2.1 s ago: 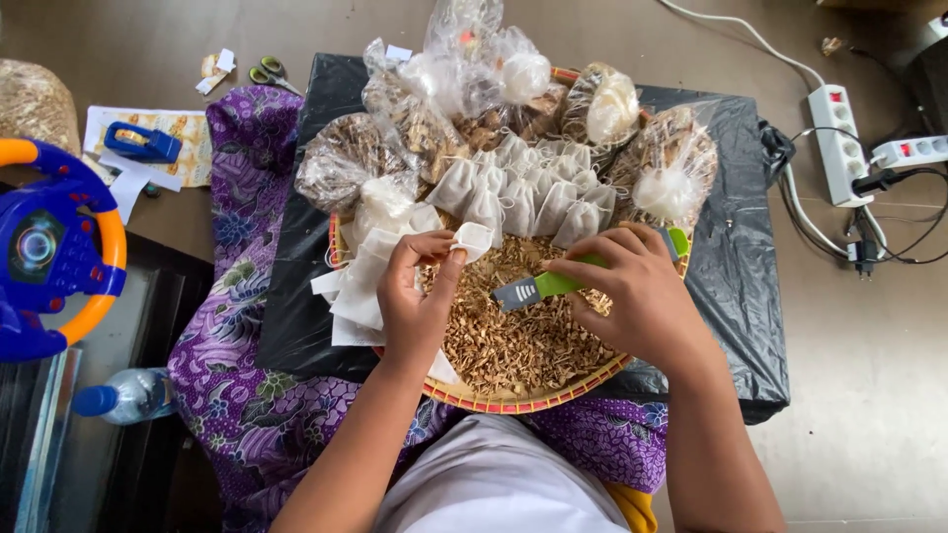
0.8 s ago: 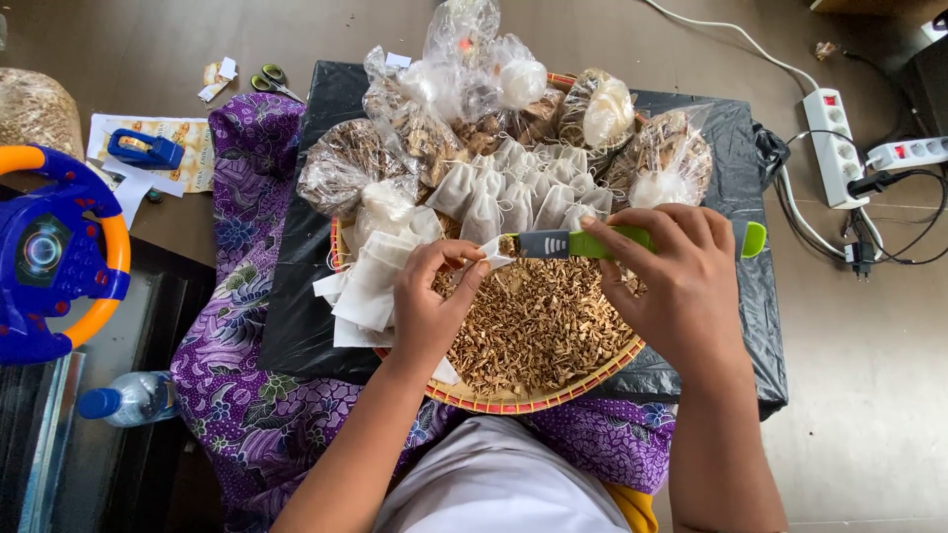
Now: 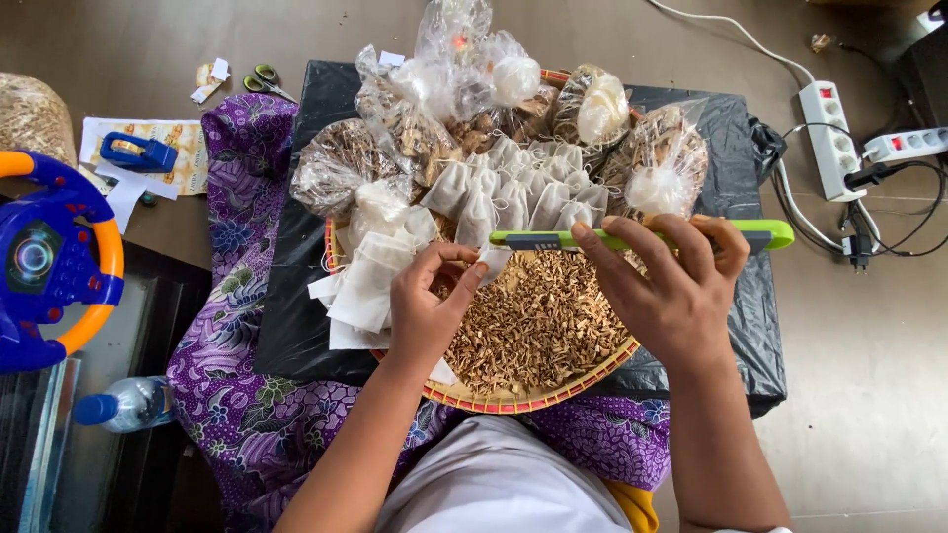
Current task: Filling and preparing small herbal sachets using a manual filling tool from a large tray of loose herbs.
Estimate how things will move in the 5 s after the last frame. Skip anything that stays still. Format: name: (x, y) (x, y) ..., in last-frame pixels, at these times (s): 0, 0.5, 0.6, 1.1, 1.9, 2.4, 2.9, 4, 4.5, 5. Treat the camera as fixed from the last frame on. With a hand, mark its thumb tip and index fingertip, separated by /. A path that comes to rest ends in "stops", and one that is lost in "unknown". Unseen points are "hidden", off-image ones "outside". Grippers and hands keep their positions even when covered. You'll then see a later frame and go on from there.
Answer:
green and grey measuring spoon: (640, 238) (605, 253) (585, 268) (572, 281) (572, 277) (573, 265) (580, 271) (631, 244) (639, 238) (639, 242)
small white drawstring sachet: (490, 262) (479, 250) (486, 254) (504, 273) (482, 262) (481, 261) (471, 251) (492, 256) (494, 260) (492, 264)
left hand: (481, 265)/(475, 265) (470, 258)/(465, 255) (474, 262)/(470, 260) (495, 281)/(488, 277) (473, 266)/(466, 264) (469, 266)/(462, 263) (463, 260)/(455, 257) (481, 263)/(474, 263) (483, 264)/(477, 263) (488, 275)/(476, 262)
right hand: (607, 237)/(578, 234) (583, 258)/(571, 236) (568, 277)/(558, 252) (522, 272)/(522, 267) (537, 285)/(536, 262) (534, 300)/(517, 279) (555, 291)/(539, 274) (594, 259)/(584, 226) (596, 250)/(584, 223) (594, 240)/(571, 228)

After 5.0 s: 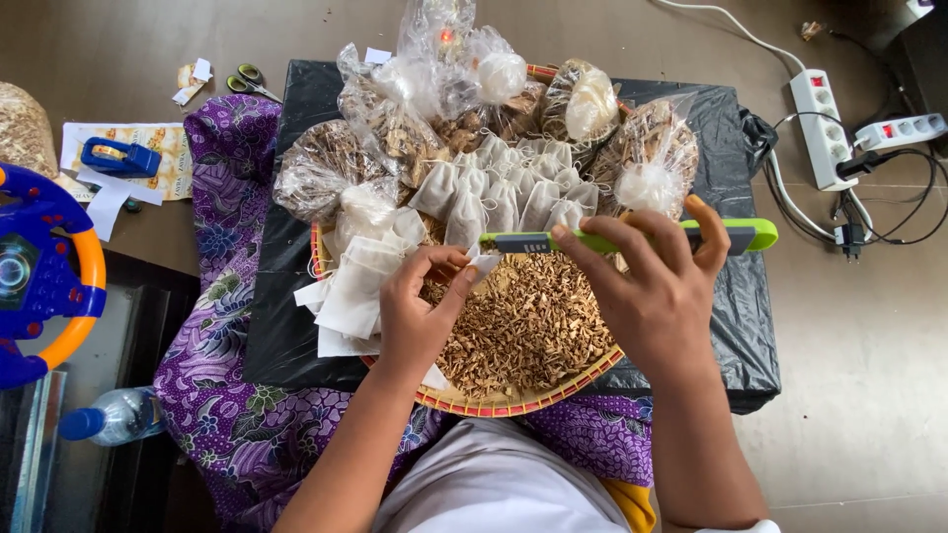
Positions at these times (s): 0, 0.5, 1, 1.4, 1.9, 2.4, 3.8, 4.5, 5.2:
green and grey measuring spoon: (628, 238) (633, 239) (627, 245) (609, 263) (590, 273) (631, 237) (597, 273) (591, 274) (603, 266)
small white drawstring sachet: (481, 264) (482, 264) (462, 248) (467, 249) (467, 249) (482, 260) (477, 268) (488, 283) (458, 258)
left hand: (478, 275)/(466, 261) (477, 275)/(465, 263) (454, 265)/(446, 250) (458, 265)/(449, 252) (459, 268)/(450, 259) (475, 278)/(465, 268) (464, 277)/(456, 262) (480, 286)/(477, 283) (448, 266)/(442, 264)
right hand: (583, 237)/(560, 226) (586, 238)/(564, 230) (586, 264)/(570, 237) (580, 293)/(553, 270) (564, 302)/(538, 281) (595, 259)/(576, 229) (575, 287)/(557, 257) (504, 279)/(499, 275) (574, 274)/(559, 261)

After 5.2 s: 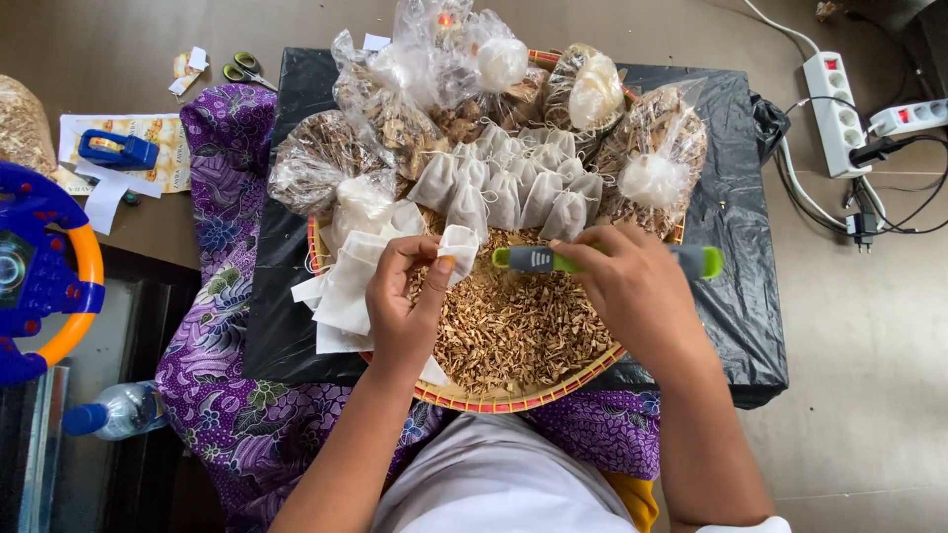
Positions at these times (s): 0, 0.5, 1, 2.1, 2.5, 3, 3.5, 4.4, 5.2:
green and grey measuring spoon: (606, 259) (562, 259) (575, 265) (632, 228) (634, 227) (640, 232) (601, 257) (584, 266) (584, 266)
small white drawstring sachet: (458, 252) (457, 251) (459, 250) (484, 259) (486, 263) (483, 265) (474, 260) (485, 263) (459, 280)
left hand: (447, 259)/(441, 258) (449, 259)/(440, 257) (451, 258)/(442, 257) (478, 272)/(467, 261) (479, 274)/(467, 260) (479, 272)/(467, 260) (463, 264)/(456, 259) (502, 286)/(483, 239) (484, 271)/(484, 268)
right hand: (577, 268)/(561, 255) (542, 277)/(513, 270) (547, 292)/(530, 284) (591, 251)/(572, 217) (583, 242)/(563, 220) (575, 242)/(550, 234) (567, 265)/(548, 252) (509, 259)/(512, 259) (500, 269)/(504, 267)

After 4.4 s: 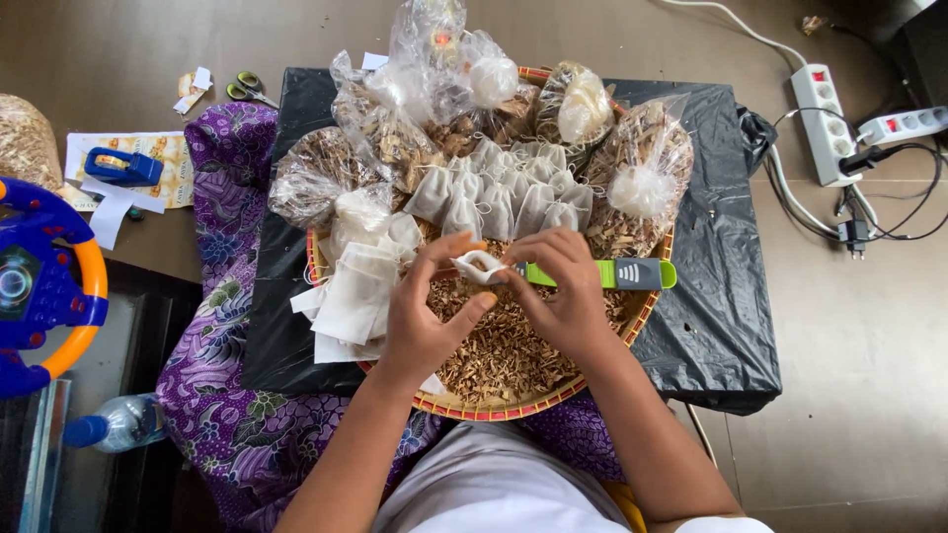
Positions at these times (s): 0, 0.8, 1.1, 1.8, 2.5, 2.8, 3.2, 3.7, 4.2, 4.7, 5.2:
small white drawstring sachet: (477, 269) (452, 287) (451, 290) (436, 286) (445, 289) (450, 291) (454, 292) (461, 294) (461, 297) (453, 295) (460, 298)
left hand: (494, 291)/(475, 245) (476, 277)/(476, 274) (471, 277)/(474, 277) (458, 279)/(460, 274) (469, 287)/(470, 279) (477, 286)/(478, 281) (483, 287)/(484, 280) (490, 294)/(486, 279) (490, 291)/(486, 285) (481, 286)/(480, 282) (488, 290)/(484, 288)
right hand: (501, 265)/(504, 265) (492, 275)/(496, 273) (493, 271)/(496, 269) (516, 254)/(515, 256) (485, 283)/(488, 276) (490, 277)/(492, 273) stops

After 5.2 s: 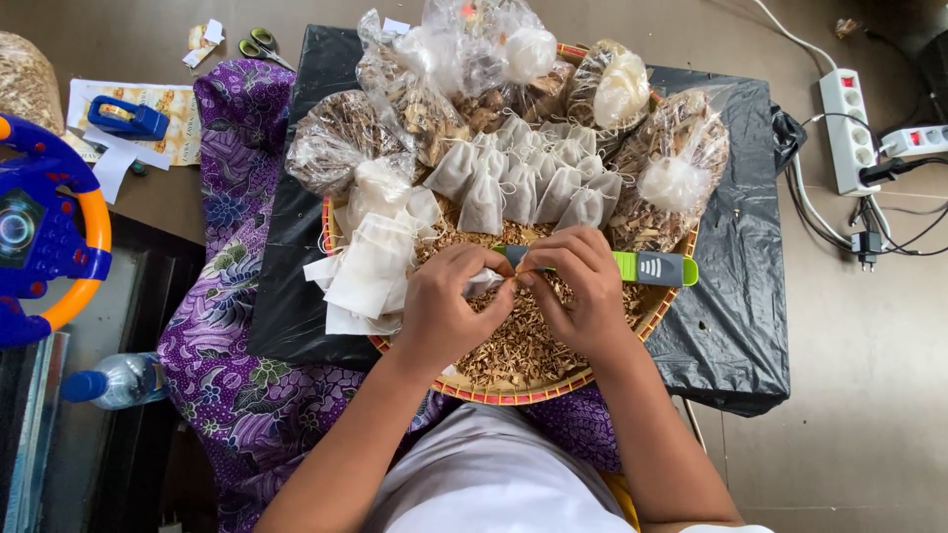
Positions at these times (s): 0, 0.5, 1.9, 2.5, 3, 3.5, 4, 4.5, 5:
small white drawstring sachet: (483, 281) (478, 279) (485, 283) (482, 279) (474, 273) (478, 275) (486, 279) (469, 268) (471, 267)
left hand: (512, 275)/(508, 272) (512, 273)/(507, 267) (514, 278)/(512, 273) (512, 273)/(508, 271) (504, 264)/(504, 264) (504, 267)/(505, 261) (511, 272)/(509, 266) (498, 259)/(499, 253) (499, 252)/(502, 248)
right hand: (521, 265)/(520, 263) (522, 260)/(519, 260) (523, 265)/(520, 264) (520, 260)/(520, 261) (524, 254)/(524, 254) (519, 261)/(518, 255) (520, 265)/(520, 261) (538, 246)/(537, 248) (543, 244)/(540, 243)

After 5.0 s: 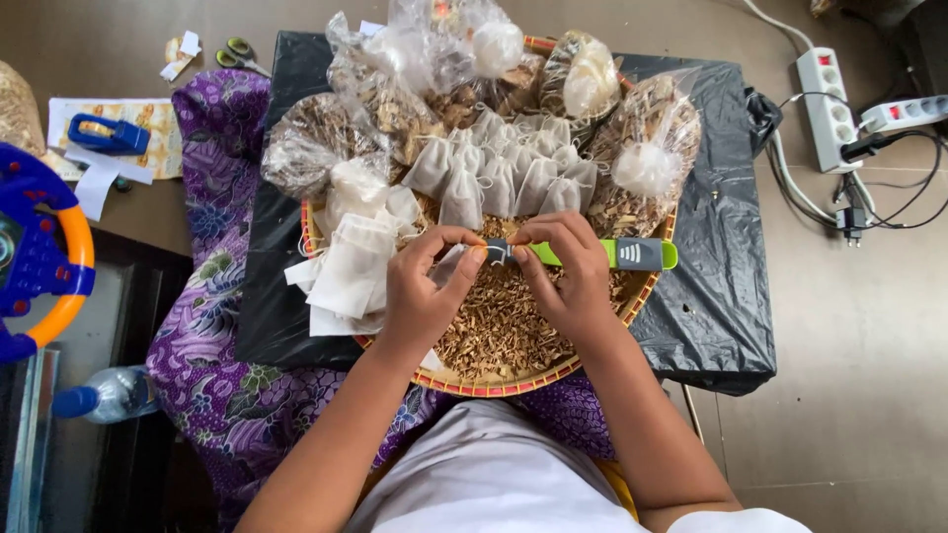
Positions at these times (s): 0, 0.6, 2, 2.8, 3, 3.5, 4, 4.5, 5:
small white drawstring sachet: (449, 266) (462, 261) (485, 263) (488, 266) (491, 268) (508, 276) (496, 275) (496, 274) (502, 280)
left hand: (476, 250)/(479, 246) (488, 255)/(488, 255) (496, 268)/(492, 271) (476, 253)/(479, 253) (481, 252)/(482, 253) (501, 257)/(500, 254) (491, 258)/(490, 255) (483, 254)/(483, 254) (499, 261)/(497, 256)
right hand: (517, 239)/(515, 239) (502, 259)/(500, 262) (507, 254)/(506, 257) (524, 245)/(517, 251) (524, 248)/(516, 253) (516, 244)/(513, 249) (507, 256)/(504, 252) (516, 257)/(514, 253) (515, 263)/(511, 259)

